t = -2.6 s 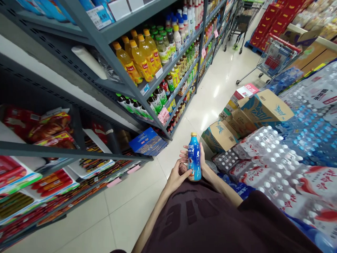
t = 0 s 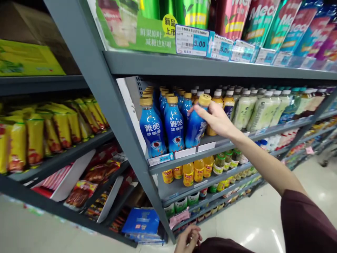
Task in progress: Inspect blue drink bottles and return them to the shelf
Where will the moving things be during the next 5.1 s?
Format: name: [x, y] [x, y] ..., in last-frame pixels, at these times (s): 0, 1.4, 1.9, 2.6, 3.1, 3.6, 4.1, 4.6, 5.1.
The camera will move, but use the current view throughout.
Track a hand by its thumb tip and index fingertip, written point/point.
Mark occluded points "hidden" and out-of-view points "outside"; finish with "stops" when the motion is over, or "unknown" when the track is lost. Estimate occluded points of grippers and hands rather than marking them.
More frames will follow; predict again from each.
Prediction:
right hand: [195, 107]/[192, 111] [195, 122]/[192, 107] [194, 123]/[193, 106] outside outside outside unknown

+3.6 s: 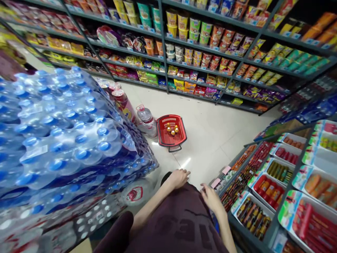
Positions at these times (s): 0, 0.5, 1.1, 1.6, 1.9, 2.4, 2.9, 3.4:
amber drink bottle with gold cap: [176, 129] [176, 129] [176, 129] [176, 129] [176, 129] [176, 129] [166, 124] [167, 123]
left hand: [187, 179]/[188, 176] [200, 156]/[203, 149] [197, 116]/[197, 109] unknown
right hand: [202, 190]/[200, 186] [213, 151]/[210, 143] [208, 108]/[206, 104] [181, 101]/[177, 102] [174, 97]/[172, 100] [165, 108]/[163, 110] [166, 123]/[164, 124] [167, 124]/[166, 124]

